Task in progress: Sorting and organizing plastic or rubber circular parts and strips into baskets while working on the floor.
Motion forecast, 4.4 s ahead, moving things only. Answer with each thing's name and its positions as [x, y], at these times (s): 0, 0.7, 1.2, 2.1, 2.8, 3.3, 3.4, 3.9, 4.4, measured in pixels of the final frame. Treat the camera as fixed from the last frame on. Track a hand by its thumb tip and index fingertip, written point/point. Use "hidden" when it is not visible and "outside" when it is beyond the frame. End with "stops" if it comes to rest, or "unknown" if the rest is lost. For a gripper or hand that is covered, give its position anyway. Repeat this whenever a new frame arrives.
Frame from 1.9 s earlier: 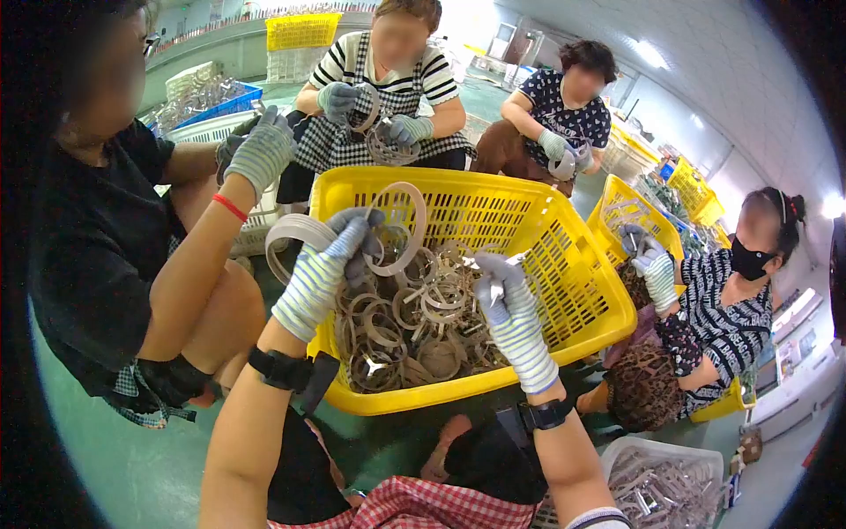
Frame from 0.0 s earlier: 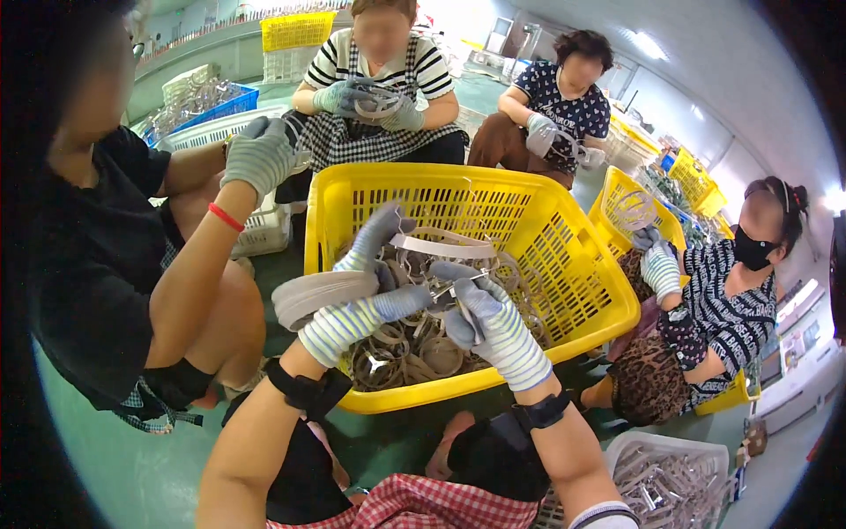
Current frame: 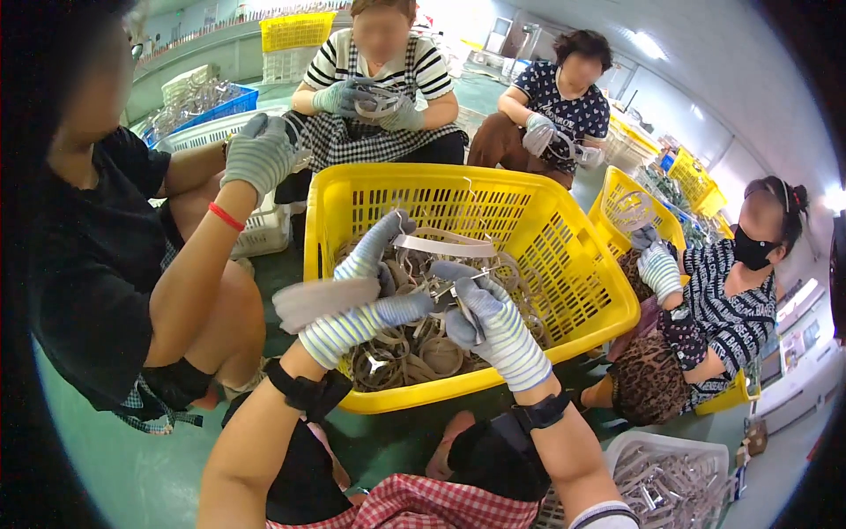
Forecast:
stack of beige rings: [324, 299] [328, 315] [328, 320] [386, 315] [321, 312] [274, 252] [267, 252] [271, 260] [291, 285]
beige ring: [443, 245] [452, 237] [448, 252] [470, 307] [528, 270] [479, 279] [462, 280] [441, 282] [466, 258]
beige ring: hidden hidden hidden hidden [446, 272] [377, 207] [367, 208] [388, 236] [413, 216]
three-pronged metal wire rack: [456, 284] [455, 271] [451, 271] [463, 311] [515, 268] [483, 282] [462, 281] [439, 282] [463, 265]
left hand: [429, 307]/[398, 208] [422, 288]/[401, 221] [420, 293]/[408, 252] [452, 387]/[466, 365] [409, 274]/[430, 257] [342, 208]/[355, 212] [326, 203]/[342, 206] [352, 223]/[364, 223] [390, 255]/[390, 228]
right hand: [467, 281]/[440, 277] [466, 276]/[457, 287] [463, 274]/[451, 287] [442, 334]/[421, 313] [493, 259]/[476, 266] [471, 288]/[465, 276] [454, 299]/[454, 278] [452, 299]/[452, 281] [470, 279]/[474, 258]

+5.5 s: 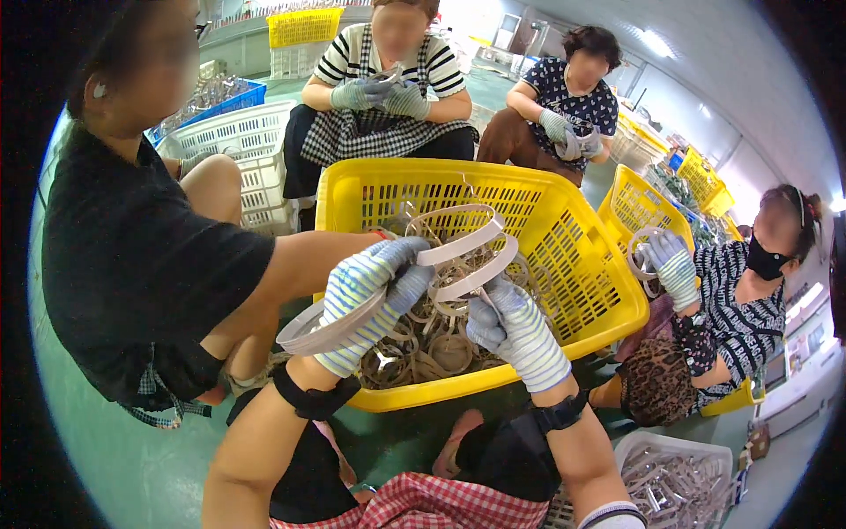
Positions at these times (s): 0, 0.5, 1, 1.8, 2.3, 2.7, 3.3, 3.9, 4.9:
stack of beige rings: [330, 324] [335, 329] [334, 341] [414, 326] [356, 414] [271, 396] [299, 406] [325, 407] [291, 338]
beige ring: [476, 270] [480, 278] [522, 281] [523, 311] [612, 326] [548, 370] [556, 344] [536, 337] [493, 316]
beige ring: [455, 234] [455, 232] [533, 247] [547, 287] [637, 307] [512, 350] [520, 321] [512, 309] [470, 287]
beige ring: hidden hidden hidden hidden [521, 336] [475, 312] [514, 297] [494, 289] [448, 267]
three-pronged metal wire rack: [476, 278] [480, 287] [518, 291] [523, 313] [599, 335] [546, 373] [553, 351] [535, 342] [494, 319]
left hand: [425, 273]/[427, 249] [444, 309]/[418, 225] [448, 313]/[445, 281] [482, 383]/[473, 360] [479, 396]/[486, 375] [418, 305]/[440, 295] [483, 358]/[475, 325] [461, 362]/[465, 297] [391, 291]/[395, 255]
right hand: [494, 277]/[475, 289] [497, 290]/[473, 305] [500, 302]/[485, 307] [487, 326]/[473, 318] [578, 320]/[560, 325] [553, 401]/[551, 369] [564, 376]/[561, 346] [550, 362]/[537, 341] [515, 325]/[498, 324]

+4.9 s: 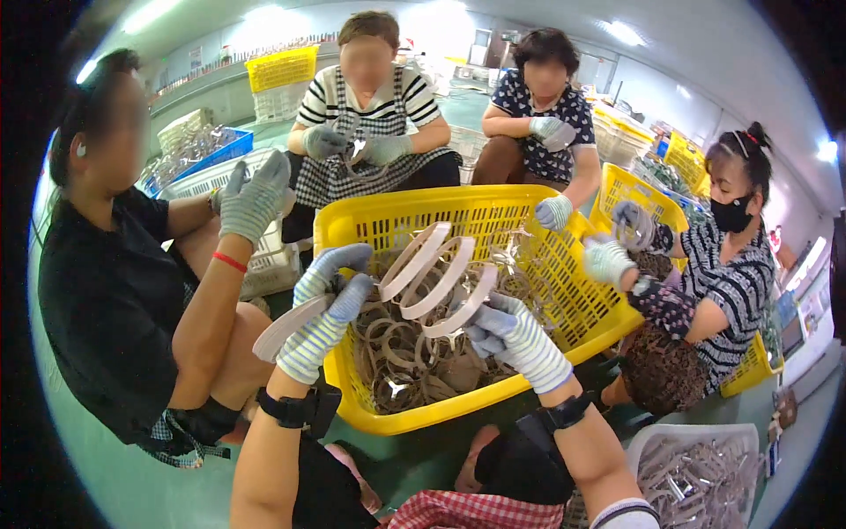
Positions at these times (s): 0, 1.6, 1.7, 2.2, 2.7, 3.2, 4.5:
stack of beige rings: [291, 328] [227, 291] [301, 292] [317, 299] [320, 305] [319, 307] [309, 291]
left hand: [368, 284]/[369, 256] [314, 259]/[321, 243] [355, 270]/[366, 251] [388, 265]/[401, 259] [378, 254]/[388, 247] [377, 267]/[388, 262] [365, 238]/[381, 242]
right hand: [480, 306]/[469, 310] [739, 423]/[740, 421] [794, 421]/[787, 414] [520, 188]/[515, 186] [460, 314]/[470, 310] [462, 281]/[458, 279] [437, 283]/[431, 287]

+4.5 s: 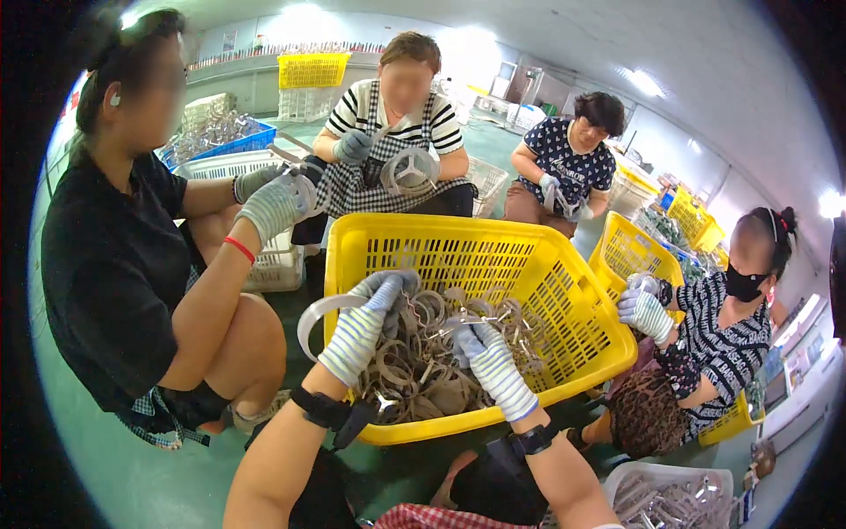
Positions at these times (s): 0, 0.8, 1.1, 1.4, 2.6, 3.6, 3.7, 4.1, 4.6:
stack of beige rings: [330, 320] [321, 318] [335, 332] [321, 319] [406, 361] [360, 361] [361, 367] [335, 329] [348, 358]
three-pronged metal wire rack: [465, 321] [464, 325] [489, 324] [489, 325] [458, 351] [523, 317] [522, 317] [483, 332] [479, 326]
beige ring: hidden hidden hidden hidden hidden [461, 323] [460, 330] [429, 287] [419, 275]
left hand: [397, 276]/[410, 280] [384, 276]/[392, 285] [390, 303]/[392, 316] [374, 272]/[391, 285] [471, 416]/[450, 437] [441, 354]/[452, 339] [433, 365]/[440, 353] [413, 299]/[421, 298] [433, 319]/[438, 312]
right hand: [458, 327]/[450, 329] [478, 325]/[445, 347] [492, 335]/[466, 342] [496, 330]/[459, 350] [449, 354]/[428, 363] [504, 314]/[497, 310] [505, 315]/[498, 312] [466, 347]/[462, 342] [477, 332]/[471, 327]

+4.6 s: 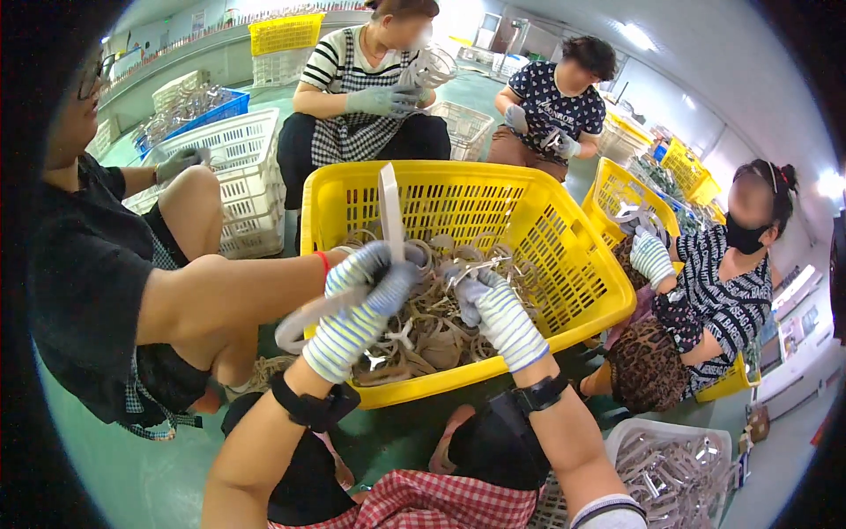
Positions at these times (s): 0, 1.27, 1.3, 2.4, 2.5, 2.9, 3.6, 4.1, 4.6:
stack of beige rings: [317, 315] [281, 286] [282, 286] [324, 320] [316, 310] [321, 304] [325, 312] [309, 315] [338, 306]
three-pronged metal wire rack: [465, 271] [473, 261] [475, 261] [455, 254] [446, 255] [448, 257] [439, 264] [438, 270] [475, 281]
beige ring: [391, 214] [401, 221] [403, 220] [432, 226] [427, 223] [429, 216] [436, 237] [431, 248] [478, 268]
left hand: [409, 263]/[415, 255] [378, 272]/[381, 240] [378, 272]/[380, 245] [405, 269]/[409, 230] [391, 261]/[378, 207] [421, 288]/[382, 204] [408, 277]/[384, 222] [399, 286]/[383, 250] [428, 337]/[423, 331]
right hand: [463, 278]/[457, 273] [471, 275]/[469, 251] [473, 274]/[471, 249] [454, 265]/[450, 273] [457, 263]/[447, 273] [459, 264]/[442, 282] [456, 272]/[430, 286] [458, 273]/[426, 297] [449, 290]/[440, 266]

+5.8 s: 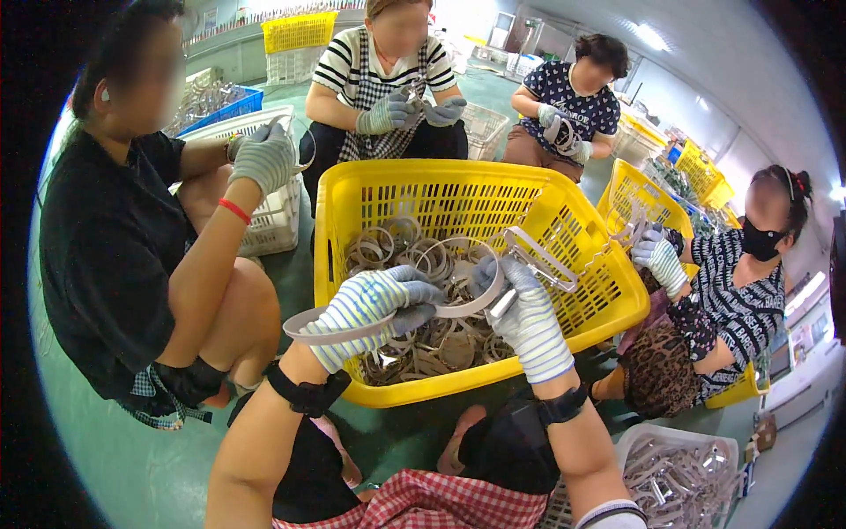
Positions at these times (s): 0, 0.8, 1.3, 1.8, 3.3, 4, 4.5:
stack of beige rings: [337, 327] [281, 266] [283, 269] [281, 281] [335, 324] [325, 311] [388, 326]
three-pronged metal wire rack: [531, 264] [455, 292] [471, 272] [464, 278] [476, 267] [476, 268] [474, 317]
beige ring: [541, 258] [457, 290] [476, 268] [462, 276] [473, 256] [475, 255] [473, 316]
beige ring: [460, 276] [391, 239] [413, 238] [429, 233] [455, 225] [459, 223] [480, 278]
left hand: [426, 315]/[437, 298] [354, 225]/[368, 228] [385, 252]/[390, 239] [368, 234]/[375, 209] [421, 273]/[419, 233] [411, 258]/[411, 232] [431, 370]/[453, 360]
right hand: [508, 256]/[501, 253] [458, 311]/[459, 286] [477, 291]/[477, 270] [469, 292]/[461, 287] [479, 273]/[476, 273] [491, 265]/[470, 281] [445, 335]/[426, 306]

